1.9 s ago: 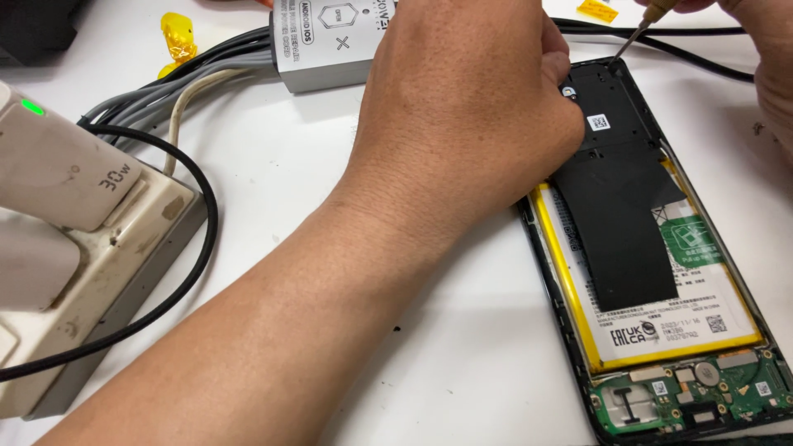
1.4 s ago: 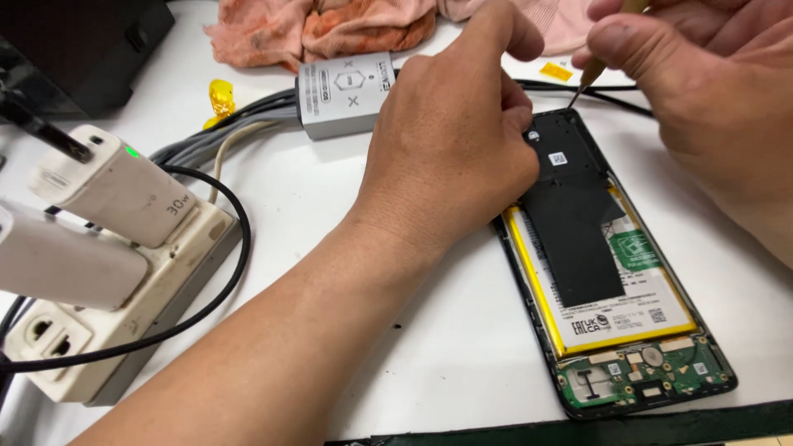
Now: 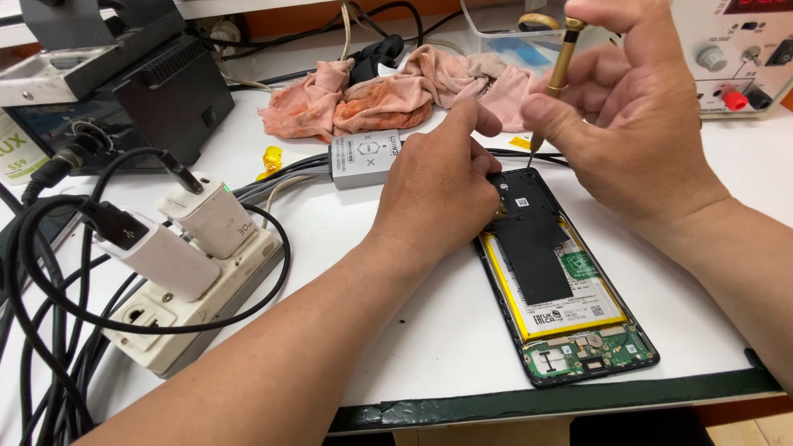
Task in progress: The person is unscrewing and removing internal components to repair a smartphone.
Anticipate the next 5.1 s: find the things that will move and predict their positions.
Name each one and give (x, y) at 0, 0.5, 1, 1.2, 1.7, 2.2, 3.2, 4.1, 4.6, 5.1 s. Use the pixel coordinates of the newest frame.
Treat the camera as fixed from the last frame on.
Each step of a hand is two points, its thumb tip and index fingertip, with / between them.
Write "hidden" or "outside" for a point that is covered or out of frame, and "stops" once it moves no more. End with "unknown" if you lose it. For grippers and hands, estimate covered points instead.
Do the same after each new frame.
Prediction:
gold precision screwdriver: (558, 77) (558, 90) (556, 90) (554, 97) (552, 98) (549, 96) (593, 78) (789, 88) (563, 82) (511, 108)
tiny phone screw: (528, 170) (528, 170) (528, 170) (528, 170) (528, 170) (528, 170) (535, 162) (632, 218) (626, 220) hidden
left hand: (478, 164)/(489, 138) (445, 136)/(453, 95) (431, 132)/(425, 90) (441, 143)/(445, 101) (479, 178)/(486, 128) (490, 176)/(496, 122) (534, 173)/(527, 170) (603, 198)/(632, 197) (461, 190)/(457, 147) (472, 201)/(457, 156)
right hand: (534, 108)/(567, 19) (545, 112)/(580, 24) (541, 118)/(573, 24) (544, 117)/(574, 21) (544, 120)/(572, 37) (540, 121)/(564, 23) (583, 80)/(636, 9) (780, 81)/(762, 92) (550, 75)/(552, 89) (493, 114)/(503, 124)

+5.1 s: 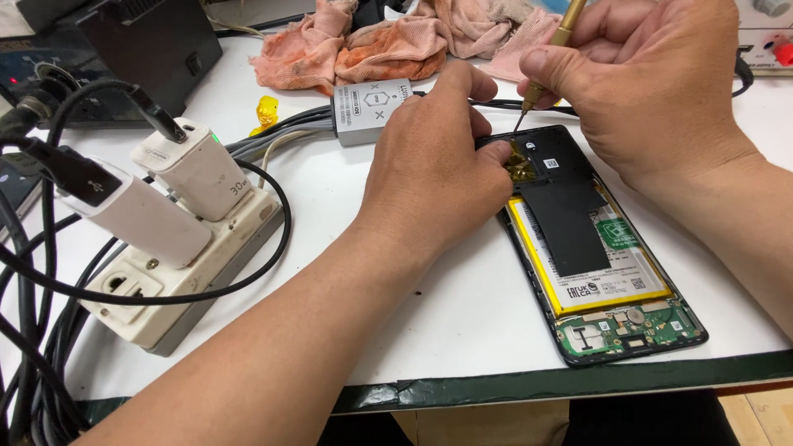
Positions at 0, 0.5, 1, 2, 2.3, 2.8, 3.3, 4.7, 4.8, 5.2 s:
gold precision screwdriver: (559, 41) (549, 40) (547, 34) (554, 27) (548, 39) (556, 36) (550, 28) (559, 34) (562, 33) (579, 32)
left hand: (501, 155)/(487, 103) (502, 154)/(484, 103) (501, 153)/(487, 104) (482, 130)/(484, 103) stops
right hand: (535, 50)/(547, 62) (529, 56)/(539, 36) (541, 55)/outside (535, 51)/outside (536, 63)/outside (526, 66)/outside (528, 66)/outside (538, 76)/outside (534, 79)/outside (554, 64)/outside

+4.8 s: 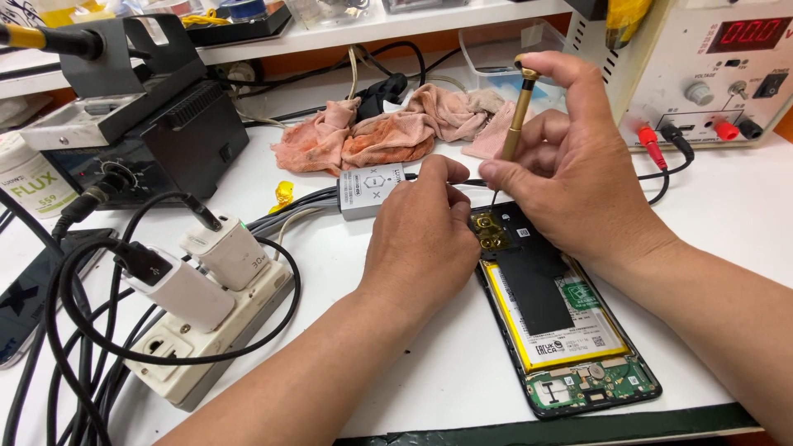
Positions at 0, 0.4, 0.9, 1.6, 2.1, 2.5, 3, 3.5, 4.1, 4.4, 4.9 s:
gold precision screwdriver: (513, 134) (528, 131) (555, 114) (706, 118) (697, 120) (646, 120) (508, 159) (500, 159) (503, 154) (500, 151) (488, 154)
tiny phone screw: (492, 206) (492, 206) (504, 191) (600, 224) (603, 231) (620, 232) hidden hidden hidden hidden hidden
left hand: (460, 206)/(459, 183) (459, 205)/(468, 188) (502, 205)/(494, 194) (580, 219)/(594, 222) (578, 225)/(597, 223) (443, 221)/(445, 189) (483, 254)/(451, 242) (482, 253)/(455, 240) (485, 256)/(458, 238) (486, 258)/(458, 239) (494, 264)/(459, 225)
right hand: (496, 166)/(522, 70) (511, 154)/(544, 68) (536, 127)/(588, 46) (692, 122)/(772, 69) (678, 125)/(755, 71) (644, 102)/(636, 120) (490, 156)/(500, 164) (485, 168)/(507, 145) (491, 172)/(522, 90) (481, 177)/(513, 93) (476, 186)/(490, 92)

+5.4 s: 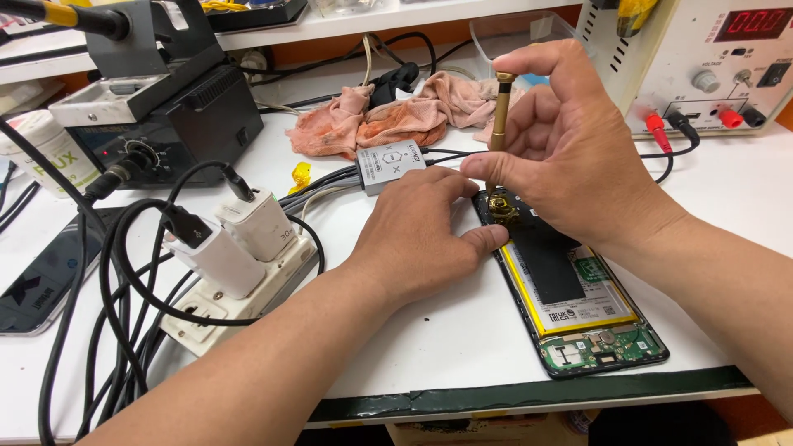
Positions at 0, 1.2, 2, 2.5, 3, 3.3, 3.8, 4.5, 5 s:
gold precision screwdriver: (499, 134) (504, 132) (503, 139) (505, 139) (503, 142) (511, 139) (538, 125) (739, 130) (723, 125)
tiny phone screw: (488, 208) (488, 208) (488, 208) (488, 208) (488, 208) (488, 208) (491, 200) (613, 198) (604, 211)
left hand: (502, 238)/(470, 196) (503, 239)/(472, 188) (505, 241)/(475, 198) (505, 239)/(473, 200) (507, 240)/(471, 204) (504, 241)/(471, 203) (501, 215)/(485, 203) (600, 201)/(607, 193) (589, 192)/(602, 178)
right hand: (478, 162)/(499, 75) (492, 158)/(509, 68) (482, 173)/(507, 73) (494, 169)/(510, 69) (487, 179)/(509, 79) (499, 173)/(524, 77) (523, 140)/(571, 52) (723, 115)/(727, 125) (709, 119)/(720, 123)

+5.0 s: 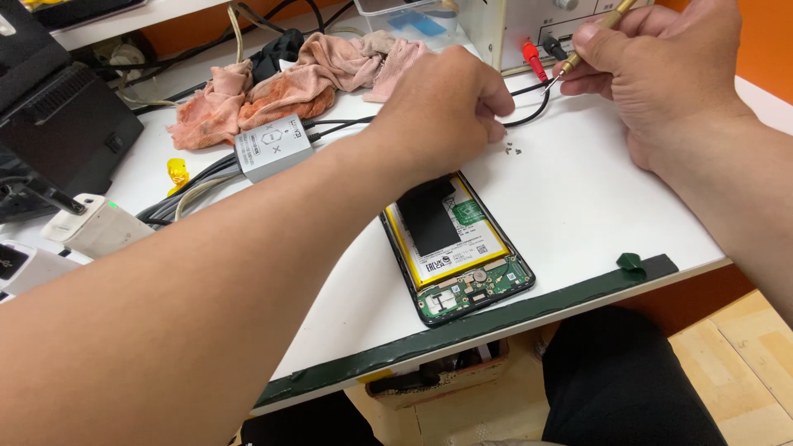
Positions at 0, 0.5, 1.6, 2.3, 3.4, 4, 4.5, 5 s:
gold precision screwdriver: (601, 27) (401, 56) (354, 78) (349, 75) (349, 35) outside outside outside
left hand: (489, 126)/(500, 109) (375, 163)/(340, 143) (380, 177)/(359, 174) (373, 174)/(370, 161) (389, 147)/(369, 138) (377, 125)/(363, 118) (377, 124)/(364, 113) (376, 121)/(365, 108)
right hand: (586, 24)/(598, 26) (391, 49)/(396, 53) (346, 104)/(341, 37) (343, 100)/(328, 2) (355, 63)/outside (328, 33)/outside (342, 28)/outside (370, 17)/outside

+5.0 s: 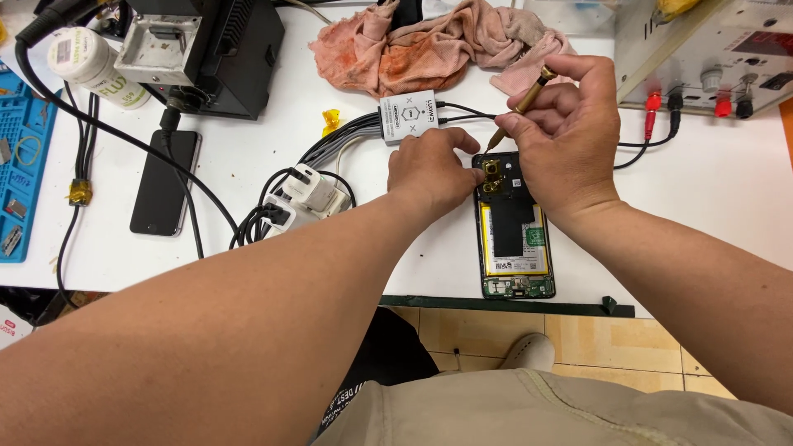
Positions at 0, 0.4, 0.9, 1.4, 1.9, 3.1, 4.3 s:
gold precision screwdriver: (519, 109) (526, 114) (521, 114) (546, 107) (691, 123) (687, 209) (625, 179)
tiny phone screw: (480, 159) (480, 159) (480, 159) (484, 160) (590, 169) hidden hidden
left hand: (482, 180)/(475, 155) (481, 178)/(473, 163) (481, 180)/(475, 163) (485, 170)/(479, 167) (609, 180)/(591, 171) (467, 197)/(463, 173) (514, 221)/(478, 172)
right hand: (508, 115)/(547, 66) (518, 117)/(558, 72) (514, 115)/(552, 72) (543, 105)/(594, 61) (688, 125)/(760, 90) (685, 198)/(739, 181) (620, 179)/(662, 138)

